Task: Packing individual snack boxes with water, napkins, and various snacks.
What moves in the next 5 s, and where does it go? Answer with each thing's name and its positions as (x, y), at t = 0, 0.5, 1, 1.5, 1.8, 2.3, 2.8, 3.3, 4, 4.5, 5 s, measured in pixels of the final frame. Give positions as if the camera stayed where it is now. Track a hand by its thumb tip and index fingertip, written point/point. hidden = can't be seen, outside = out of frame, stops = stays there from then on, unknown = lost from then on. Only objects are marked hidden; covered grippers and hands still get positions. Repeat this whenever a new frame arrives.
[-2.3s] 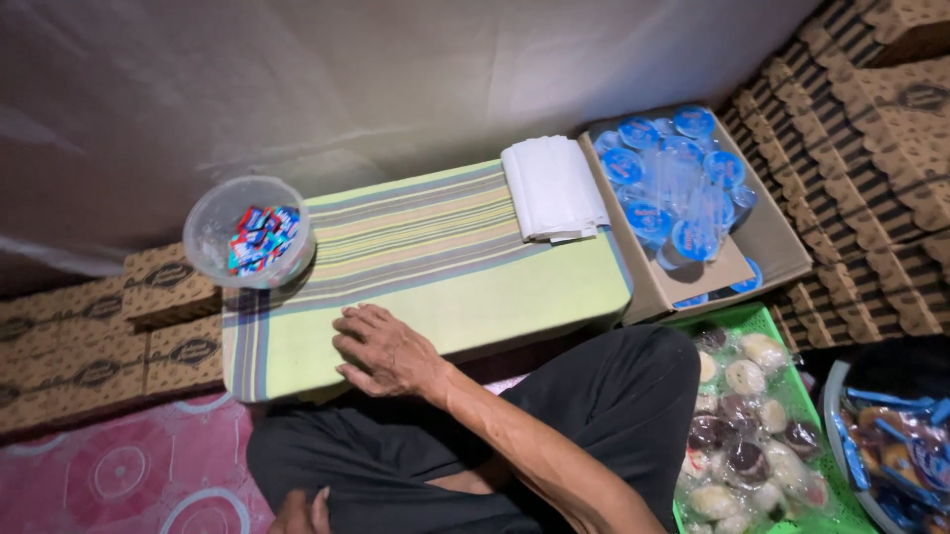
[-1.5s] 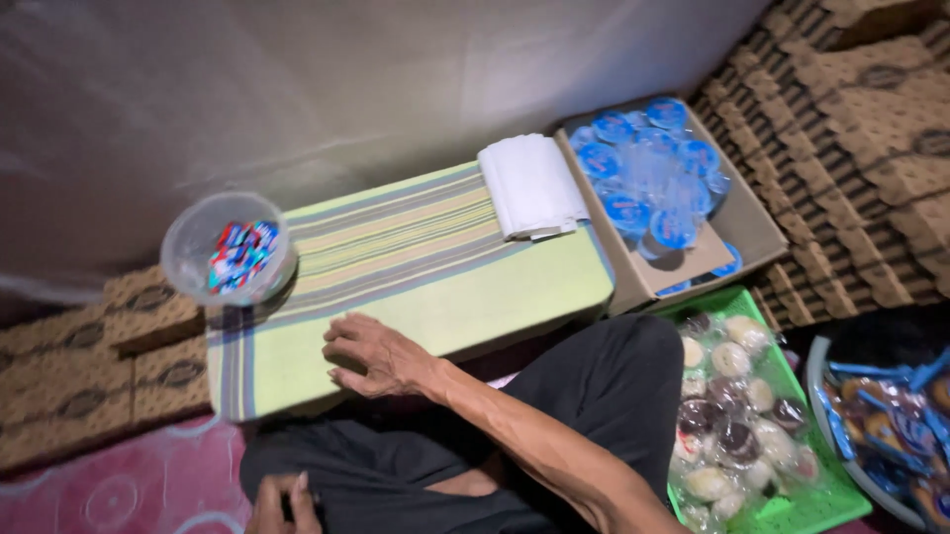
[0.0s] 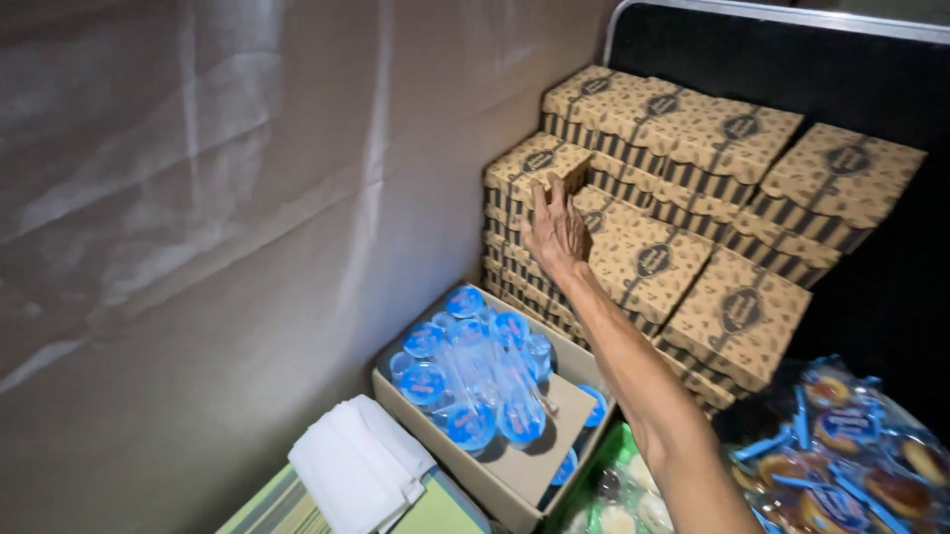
brown patterned cardboard snack box: (537, 166) (533, 148) (384, 374) outside outside outside outside outside stops
white paper napkin: hidden hidden hidden hidden hidden hidden hidden (308, 491) (320, 465) (346, 415) (328, 455)
right hand: (525, 217)/(534, 185) (528, 183)/(531, 167) (439, 424)/(444, 398) outside outside outside outside (334, 530)/(332, 525) (326, 486)/(337, 483) (377, 399)/(387, 408) (360, 463)/(363, 456)

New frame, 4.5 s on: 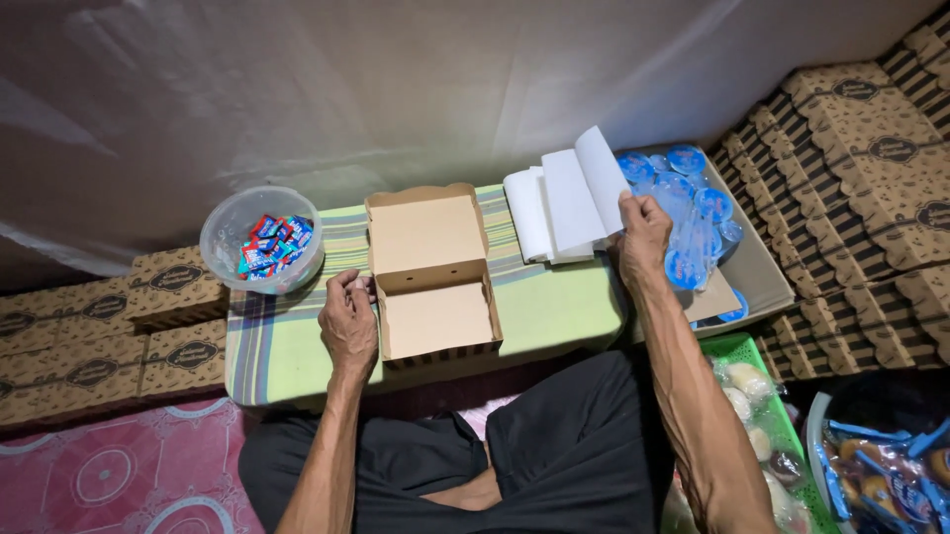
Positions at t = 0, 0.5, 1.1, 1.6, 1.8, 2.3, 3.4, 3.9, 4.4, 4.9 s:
white paper napkin: (591, 187) (566, 202) (560, 208) (589, 198) (597, 205) (479, 313) (486, 363) (502, 369) (484, 378) (470, 388)
left hand: (356, 285)/(358, 275) (360, 284)/(362, 276) (360, 285)/(363, 275) (354, 285)/(358, 274) (332, 295)/(336, 284) (462, 327)/(476, 307) (479, 398)/(459, 392) (490, 414)/(479, 393) (470, 394)/(445, 349) (436, 386)/(435, 375)
right hand: (623, 191)/(621, 205) (584, 224)/(587, 222) (544, 257)/(557, 246) (616, 196)/(616, 203) (647, 198)/(652, 212) (552, 317)/(551, 314) (485, 452)/(498, 411) (504, 419)/(503, 379) (496, 408)/(501, 411) (497, 417)/(505, 410)

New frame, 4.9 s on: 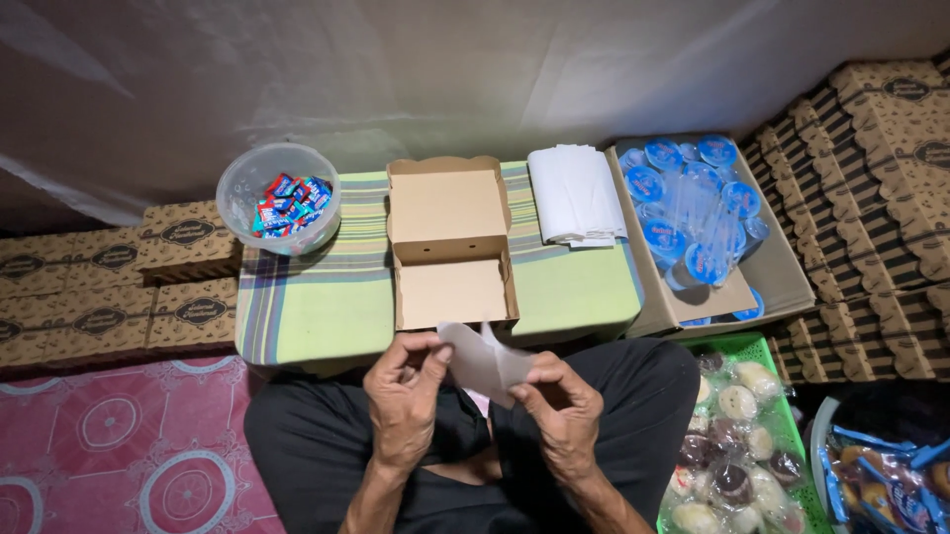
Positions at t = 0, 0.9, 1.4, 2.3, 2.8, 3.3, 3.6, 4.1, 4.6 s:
white paper napkin: (485, 362) (478, 374) (489, 380) (500, 369) (492, 378) (466, 335) (459, 279) (457, 264) (458, 264)
left hand: (452, 357)/(450, 347) (442, 352)/(448, 351) (456, 370)/(466, 346) (478, 388)/(435, 338) (455, 379)/(474, 376) (427, 327)/(427, 323) (414, 260)/(410, 264) (440, 228)/(447, 217) (434, 218)/(449, 206)
right hand: (510, 392)/(519, 386) (534, 349)/(507, 340) (507, 383)/(506, 347) (522, 384)/(514, 382) (543, 365)/(534, 368) (520, 321)/(516, 327) (498, 286)/(505, 277) (487, 269)/(502, 228) (484, 275)/(504, 230)

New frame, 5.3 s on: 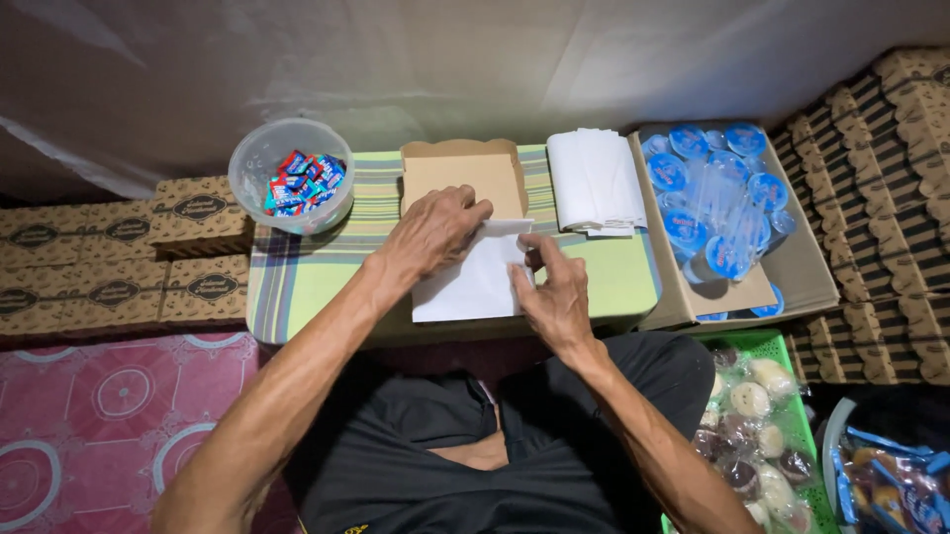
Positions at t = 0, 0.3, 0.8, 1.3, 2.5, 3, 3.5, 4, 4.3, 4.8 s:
white paper napkin: (475, 276) (477, 277) (479, 274) (490, 265) (499, 264) (485, 271) (473, 271) (471, 264) (473, 263) (483, 266)
left hand: (469, 229)/(474, 220) (472, 228)/(480, 225) (462, 240)/(476, 235) (464, 244)/(485, 236) (480, 243)/(493, 235) (454, 269)/(461, 261) (435, 254)/(426, 242) (424, 241)/(427, 235) (421, 237)/(429, 232) (473, 291)/(476, 256)
right hand: (514, 270)/(519, 238) (511, 266)/(518, 245) (507, 265)/(515, 241) (466, 323)/(469, 292) (466, 331)/(475, 309) (510, 240)/(507, 237) (500, 248)/(504, 245) (443, 335)/(454, 298) (452, 332)/(451, 315) (484, 346)/(469, 316)

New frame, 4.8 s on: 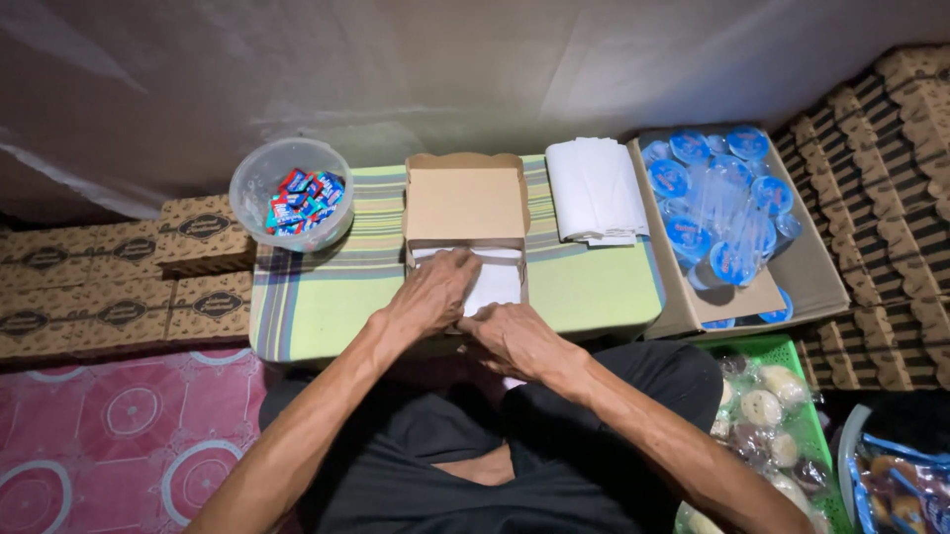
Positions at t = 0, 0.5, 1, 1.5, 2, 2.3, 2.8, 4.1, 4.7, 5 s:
left hand: (475, 307)/(476, 272) (472, 292)/(492, 281) (468, 269)/(482, 256) (450, 304)/(455, 287) (447, 283)/(449, 267) (440, 290)/(444, 291) (464, 338)/(451, 317) (435, 348)/(445, 317) (498, 332)/(467, 291) (494, 293)/(471, 291)
right hand: (487, 363)/(471, 332) (498, 363)/(480, 334) (486, 352)/(480, 326) (464, 351)/(470, 292) (476, 355)/(466, 275) (483, 341)/(472, 282) (509, 345)/(492, 293) (524, 352)/(500, 314) (508, 336)/(493, 293) (502, 333)/(501, 310)

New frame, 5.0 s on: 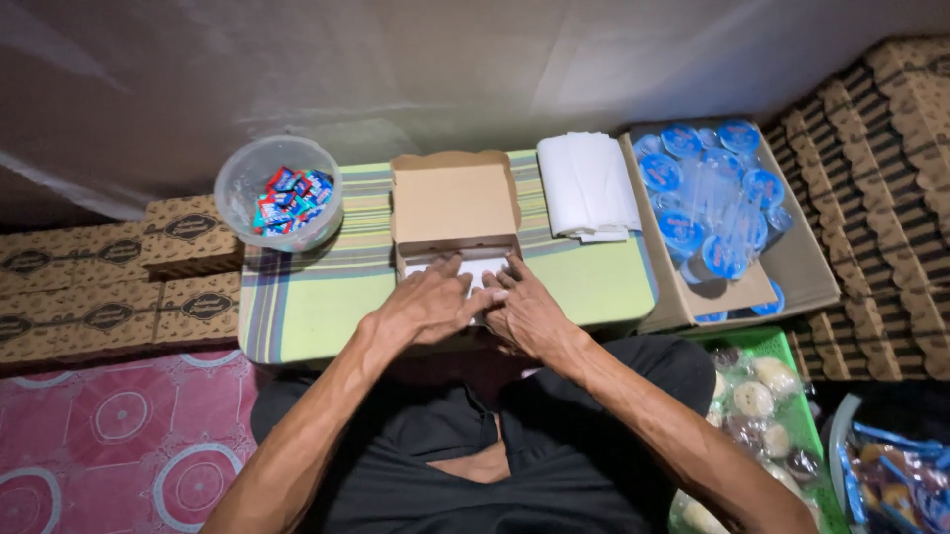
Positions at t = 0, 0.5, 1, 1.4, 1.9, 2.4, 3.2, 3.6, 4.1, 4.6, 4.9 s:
water cup with blue lid: (718, 258) (718, 258) (718, 258) (718, 258) (718, 258) (729, 256) (752, 289) (669, 290) (542, 295) (469, 281) (488, 300)
left hand: (486, 291)/(463, 290) (386, 252)/(396, 248) (360, 268)/(371, 261) (363, 267)/(373, 260) (365, 267)/(373, 259) (367, 266)/(372, 260) (360, 271)/(366, 264) (342, 260)/(353, 254) (520, 328)/(498, 250) (464, 305)/(468, 241) (473, 319)/(490, 269)
right hand: (495, 332)/(494, 308) (589, 308)/(597, 272) (729, 225)/(784, 224) (709, 194)/(766, 197) (720, 260)/(781, 254) (702, 257)/(774, 228) (712, 303)/(797, 253) (629, 322)/(723, 245) (493, 316)/(583, 265) (618, 301)/(639, 267) (692, 305)/(700, 293)

